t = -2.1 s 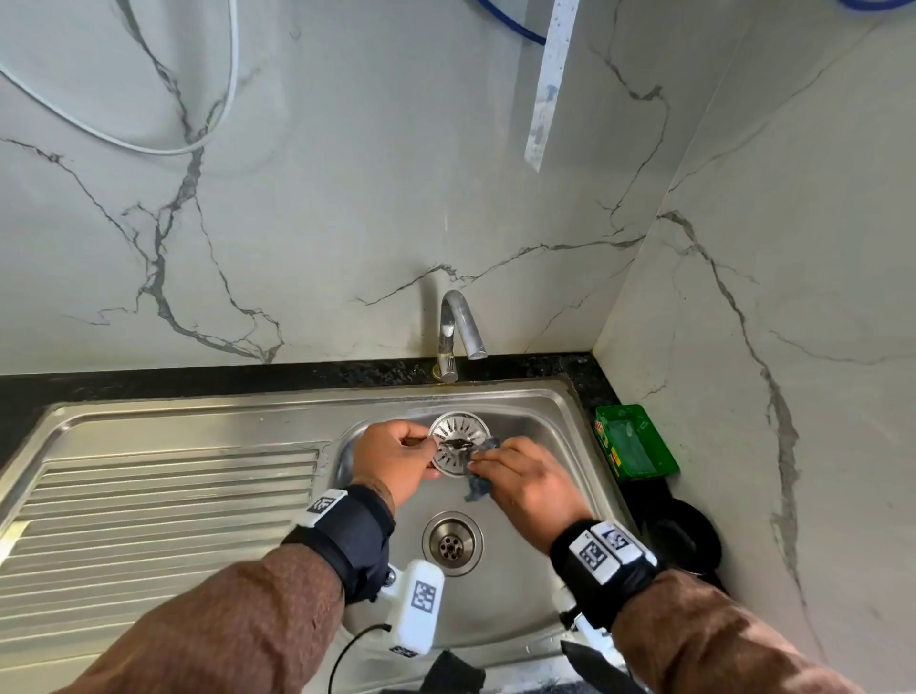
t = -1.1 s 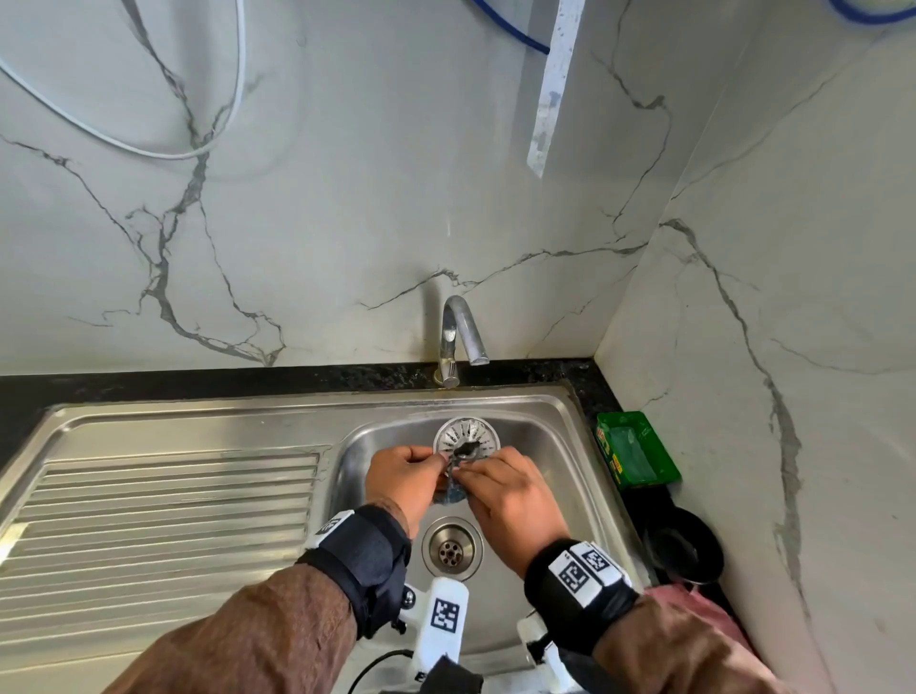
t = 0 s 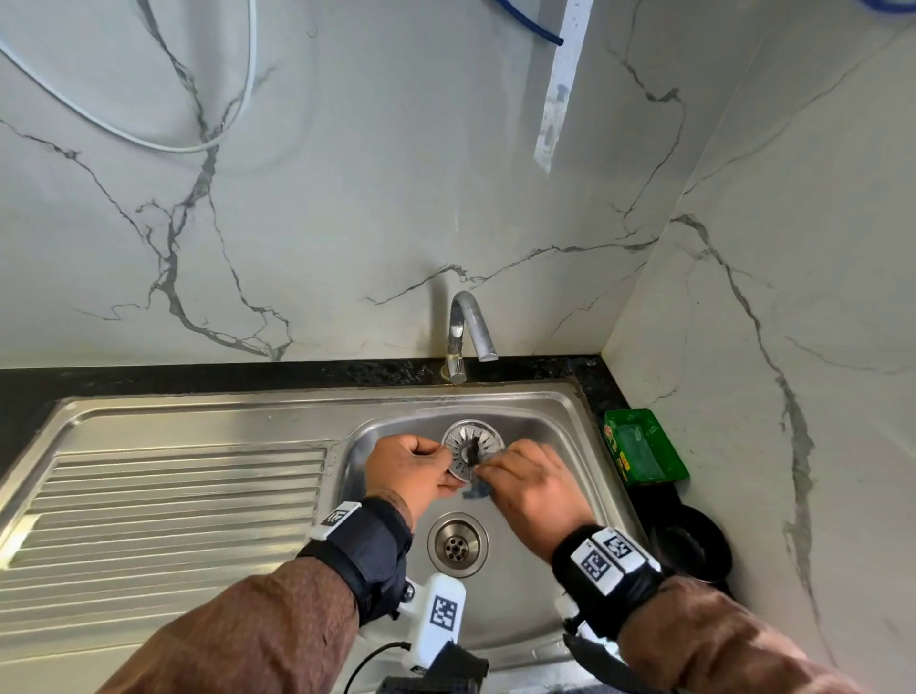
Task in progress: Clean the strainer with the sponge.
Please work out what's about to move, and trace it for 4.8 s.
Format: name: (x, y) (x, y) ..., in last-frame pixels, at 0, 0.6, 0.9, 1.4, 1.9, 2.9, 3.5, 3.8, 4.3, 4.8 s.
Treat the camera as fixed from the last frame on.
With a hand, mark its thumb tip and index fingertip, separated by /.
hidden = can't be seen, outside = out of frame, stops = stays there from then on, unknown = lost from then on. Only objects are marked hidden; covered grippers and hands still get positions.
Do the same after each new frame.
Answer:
round metal sink strainer: (472, 449) (474, 470) (478, 476) (477, 477) (471, 482) (430, 473) (420, 449) (406, 418) (408, 430) (410, 436)
small blue scrub sponge: (477, 481) (497, 492) (496, 504) (489, 447) (484, 457) (431, 474) (450, 462) (430, 441) (439, 440) (431, 423)
left hand: (447, 458)/(446, 459) (449, 453)/(442, 455) (478, 486)/(475, 478) (476, 482)/(482, 474) (475, 484)/(481, 480) (435, 477)/(451, 478) (418, 451)/(426, 435) (408, 428)/(405, 418) (413, 439)/(408, 426) (412, 442)/(408, 425)
right hand: (491, 479)/(485, 474) (507, 476)/(492, 479) (498, 489)/(486, 493) (503, 455)/(492, 443) (506, 462)/(479, 438) (441, 485)/(432, 460) (455, 459)/(443, 459) (433, 465)/(433, 446) (437, 454)/(432, 447) (433, 431)/(430, 422)

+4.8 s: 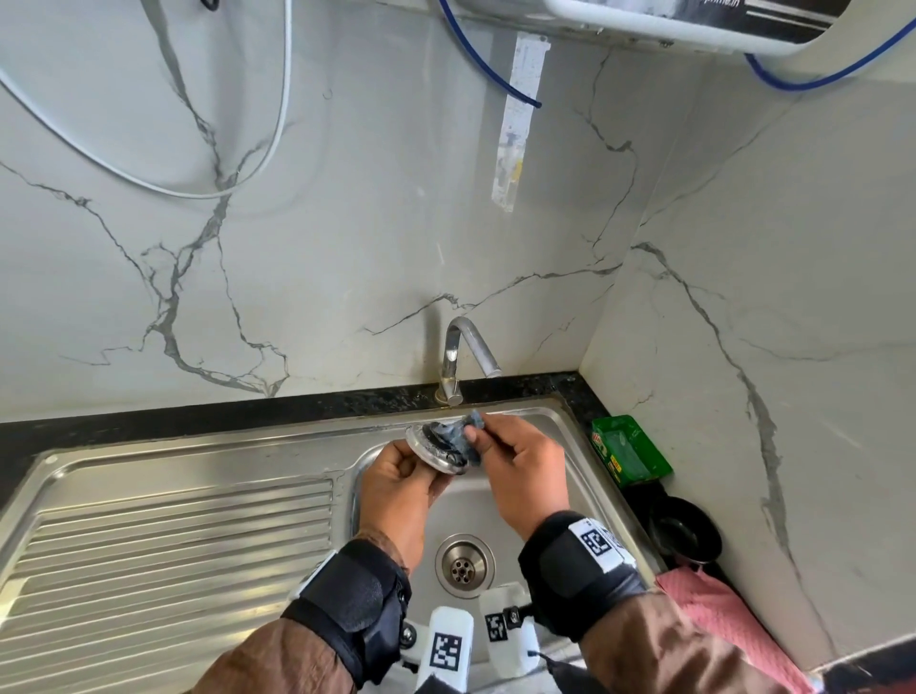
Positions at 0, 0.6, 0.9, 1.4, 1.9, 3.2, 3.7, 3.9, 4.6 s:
round metal sink strainer: (438, 448) (439, 456) (451, 461) (445, 476) (440, 477) (430, 466) (427, 463) (437, 469) (441, 463)
small blue scrub sponge: (462, 432) (456, 446) (467, 471) (467, 481) (458, 463) (454, 488) (439, 453) (449, 451) (454, 439)
left hand: (441, 454)/(435, 439) (440, 461)/(445, 445) (444, 466)/(457, 449) (437, 485)/(449, 472) (436, 484)/(450, 479) (432, 478)/(444, 462) (435, 473)/(449, 456) (447, 471)/(457, 463) (448, 468)/(458, 462)
right hand: (465, 439)/(461, 431) (476, 443)/(462, 436) (472, 475)/(475, 455) (478, 475)/(474, 465) (471, 462)/(470, 442) (463, 473)/(457, 463) (462, 475)/(449, 457) (469, 458)/(453, 439) (477, 451)/(448, 440)

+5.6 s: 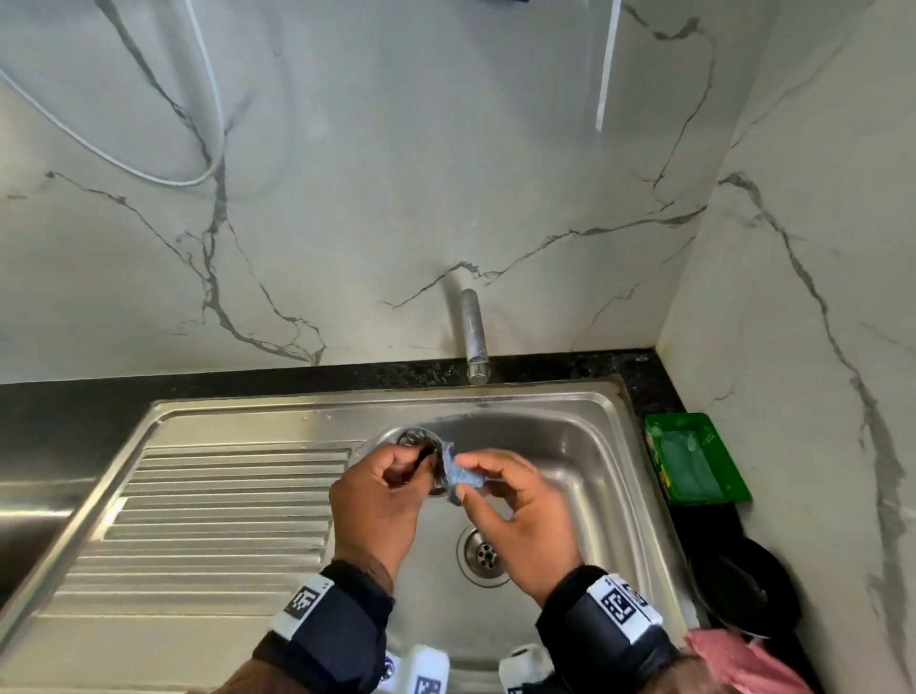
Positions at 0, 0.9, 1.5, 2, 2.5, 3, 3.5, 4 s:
round metal sink strainer: (419, 456) (426, 478) (423, 489) (330, 457) (327, 446) (347, 430) stops
small blue scrub sponge: (461, 471) (442, 506) (431, 527) (453, 554) (447, 561) (467, 564) (473, 565) (466, 561)
left hand: (436, 462)/(432, 454) (434, 466)/(424, 473) (430, 481)/(432, 491) (337, 458)/(342, 449) (324, 450)/(332, 438) (342, 437)/(351, 425) (348, 422)/(348, 411) (354, 437)/(348, 414)
right hand: (464, 489)/(464, 463) (431, 534)/(429, 523) (427, 543)/(431, 529) (451, 564)/(452, 547) (451, 568)/(449, 552) (469, 568)/(468, 552) (477, 568)/(476, 554) (469, 561)/(468, 546)

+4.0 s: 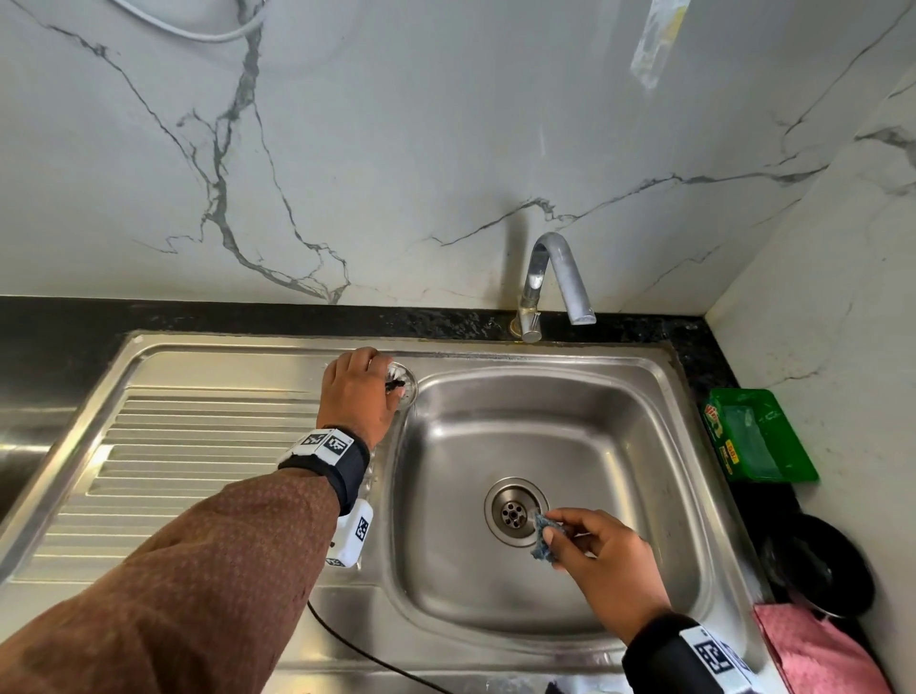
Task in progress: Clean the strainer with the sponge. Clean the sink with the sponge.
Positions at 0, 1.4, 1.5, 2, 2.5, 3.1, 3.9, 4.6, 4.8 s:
small blue scrub sponge: (545, 537) (483, 454) (477, 461) (488, 475) (476, 473) (413, 428) (404, 465) (406, 508) (407, 521)
left hand: (396, 392)/(388, 366) (378, 409)/(388, 374) (374, 422)/(382, 374) (486, 481)/(478, 474) (449, 513)/(436, 474) (368, 505)/(380, 417) (364, 516)/(378, 417) stops
right hand: (548, 537)/(548, 521) (503, 452)/(493, 442) (491, 464)/(484, 447) (494, 460)/(492, 458) (493, 466)/(488, 464) (405, 439)/(407, 426) (408, 469)/(404, 457) (416, 459)/(416, 451) (414, 521)/(412, 511)

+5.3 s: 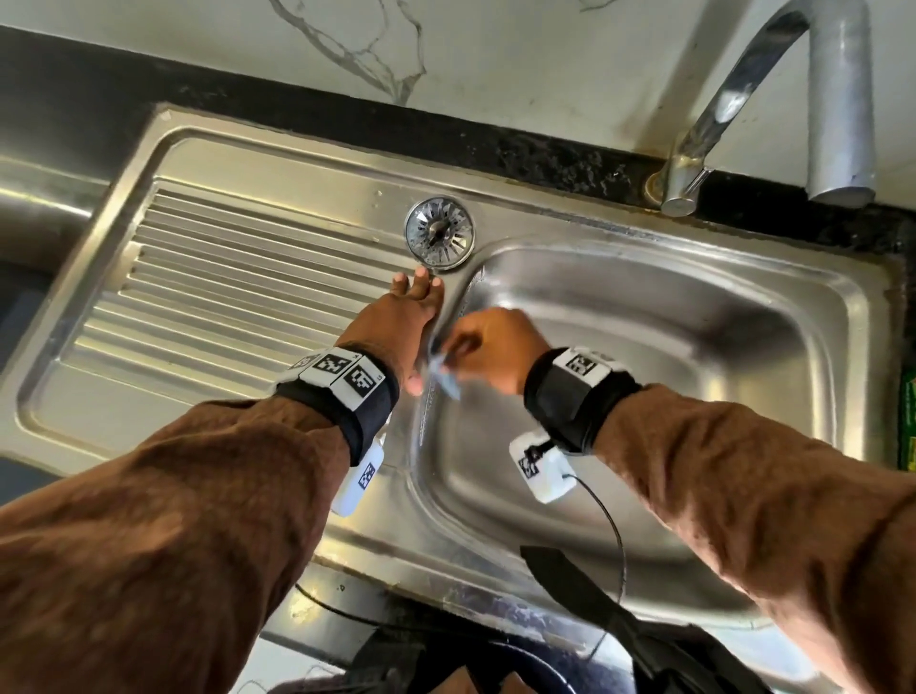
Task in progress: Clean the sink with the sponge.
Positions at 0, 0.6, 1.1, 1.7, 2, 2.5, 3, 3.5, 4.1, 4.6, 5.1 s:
small blue scrub sponge: (442, 375) (419, 449) (432, 506) (423, 483) (439, 527) (479, 537) (419, 470) hidden hidden hidden (448, 500)
left hand: (407, 387)/(436, 276) (402, 380)/(438, 277) (413, 380)/(440, 273) (412, 382)/(442, 272) (400, 365)/(431, 294) (432, 456)/(452, 389) (383, 482)/(439, 364) (384, 478)/(439, 360) (389, 466)/(438, 353) (391, 465)/(436, 363) (393, 454)/(425, 379)
right hand: (445, 377)/(439, 367) (430, 449)/(422, 443) (447, 509)/(436, 507) (420, 487)/(414, 472) (457, 540)/(456, 536) (497, 553)/(488, 549) (415, 480)/(429, 496) (458, 505)/(492, 561) (551, 555)/(580, 536) (608, 576)/(627, 585) (475, 510)/(474, 515)

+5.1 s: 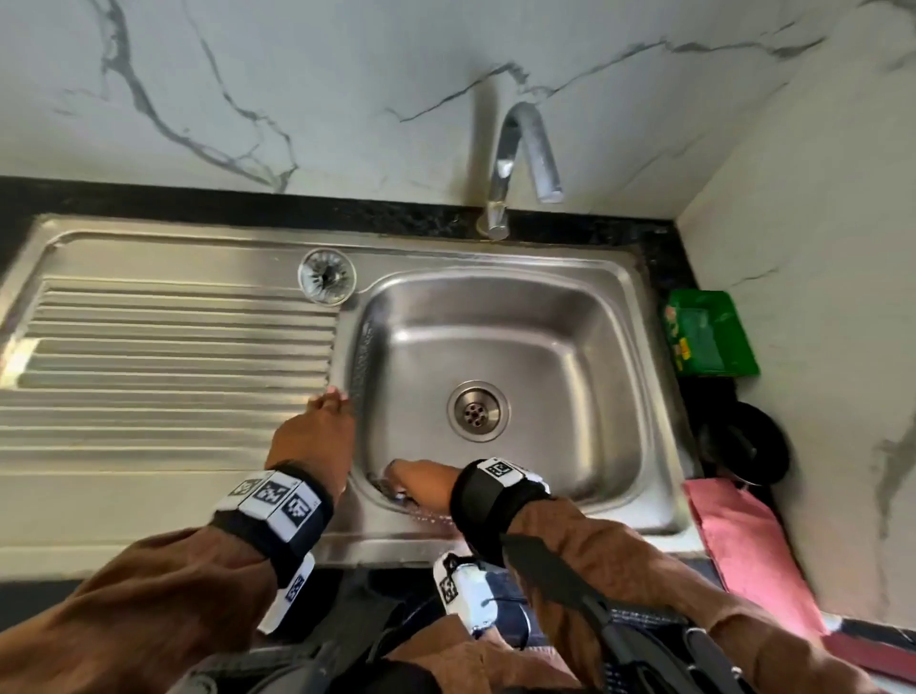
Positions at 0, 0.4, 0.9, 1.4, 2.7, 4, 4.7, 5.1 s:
small blue scrub sponge: (386, 486) (379, 472) (371, 454) (363, 438) hidden (348, 447) (360, 390) (373, 345)
left hand: (330, 457)/(345, 391) (323, 463)/(341, 389) (320, 443)/(344, 381) (332, 437)/(351, 376) (342, 448)/(349, 375) (325, 461)/(323, 365) (328, 469)/(331, 364) (330, 462)/(332, 358)
right hand: (410, 483)/(412, 495) (498, 494)/(509, 499) (453, 498)/(457, 487) (360, 405)/(355, 433) (343, 324)/(330, 377) (348, 432)/(362, 422) (352, 379)/(353, 391) (380, 364)/(379, 357)

